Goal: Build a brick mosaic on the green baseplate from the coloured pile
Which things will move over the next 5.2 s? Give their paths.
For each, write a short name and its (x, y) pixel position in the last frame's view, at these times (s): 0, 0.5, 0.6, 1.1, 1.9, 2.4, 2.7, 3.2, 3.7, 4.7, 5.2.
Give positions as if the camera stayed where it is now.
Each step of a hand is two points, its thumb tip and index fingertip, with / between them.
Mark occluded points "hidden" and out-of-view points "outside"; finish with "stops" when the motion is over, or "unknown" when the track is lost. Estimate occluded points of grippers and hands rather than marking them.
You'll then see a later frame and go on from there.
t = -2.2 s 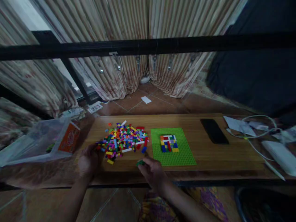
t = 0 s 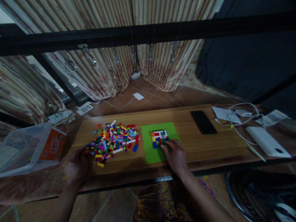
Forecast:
dark blue brick: (136, 148) (136, 148) (136, 148) (136, 148) (136, 148) (136, 148) (136, 148) (136, 149) (133, 154) (155, 140) (156, 139)
right hand: (162, 145)/(164, 142) (166, 144)/(164, 143) (166, 144)/(163, 143) (168, 138)/(170, 135) (162, 137)/(166, 135) (177, 135)/(175, 136) (164, 147)/(162, 145) (135, 152)/(136, 147) (134, 156)/(128, 153) (158, 141)/(153, 139) (159, 137)/(159, 133)

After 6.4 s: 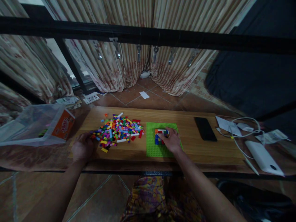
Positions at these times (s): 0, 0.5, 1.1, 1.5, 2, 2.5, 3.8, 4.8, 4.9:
long red brick: (141, 134) (141, 134) (141, 134) (141, 134) (141, 134) (141, 134) (141, 134) (135, 143) (134, 146)
right hand: (160, 134)/(165, 129) (147, 137)/(145, 137) (144, 137)/(141, 138) (157, 134)/(154, 135) (158, 134)/(152, 132) (158, 134)/(153, 134) (157, 135)/(157, 138) (138, 143)/(136, 144) (138, 147)/(136, 148)

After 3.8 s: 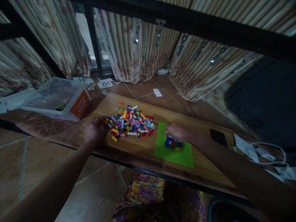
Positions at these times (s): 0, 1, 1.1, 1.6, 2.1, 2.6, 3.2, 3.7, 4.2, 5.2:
long red brick: (151, 132) (146, 137) (146, 141) (161, 147) (159, 141) (162, 140) (167, 137) stops
long white brick: (144, 131) (144, 131) (144, 131) (144, 131) (144, 131) (144, 131) (149, 134) (160, 148) (148, 140) hidden
short red brick: (144, 134) (144, 134) (144, 134) (144, 134) (144, 134) (144, 134) (144, 134) (144, 134) (144, 134) (146, 139)
right hand: (169, 135)/(168, 139) (148, 139)/(146, 139) (147, 142)/(145, 143) (158, 150)/(154, 147) (158, 142)/(152, 139) (147, 134)/(143, 130) (151, 135)/(148, 135) (164, 152)/(161, 150) (151, 144)/(148, 144) (143, 142)/(142, 137)

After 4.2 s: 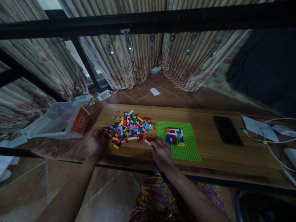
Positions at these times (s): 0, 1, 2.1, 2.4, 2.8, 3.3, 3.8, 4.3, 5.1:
short red brick: (141, 138) (144, 143) (173, 148) (178, 145) (189, 137) (182, 138) stops
right hand: (152, 145)/(150, 146) (143, 145)/(141, 141) (172, 149)/(170, 147) (181, 145)/(180, 143) (188, 138)/(185, 136) (184, 137)/(184, 138) (183, 141)/(183, 140) (182, 140)/(183, 140) (187, 137)/(185, 138)

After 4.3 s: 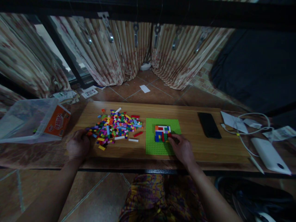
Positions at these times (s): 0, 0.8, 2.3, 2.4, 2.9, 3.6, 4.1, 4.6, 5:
long red brick: (138, 134) (138, 134) (138, 134) (138, 134) (138, 134) (139, 131) (175, 138) (170, 135) (171, 135)
right hand: (170, 137)/(170, 137) (173, 134)/(172, 135) (166, 144)/(165, 138) (165, 146)/(164, 138) (165, 146)/(164, 140) (140, 136)/(136, 135) (176, 140)/(176, 140) (173, 138)/(172, 136) (172, 137)/(172, 137)

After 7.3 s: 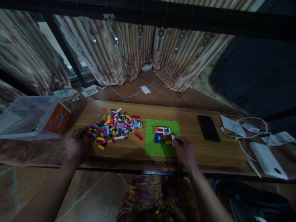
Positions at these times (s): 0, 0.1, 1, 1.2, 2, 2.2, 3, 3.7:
long white brick: (173, 140) (172, 139) (133, 139) stops
light blue brick: (138, 126) (138, 126) (137, 128) (137, 128) (161, 139) (174, 141) (170, 137) (171, 137)
right hand: (174, 139)/(173, 138) (171, 139)/(171, 137) (138, 129)/(137, 128) (138, 130)/(137, 129) (164, 142)/(162, 139) (175, 142)/(175, 140) (170, 139)/(169, 138) (169, 138)/(170, 139)

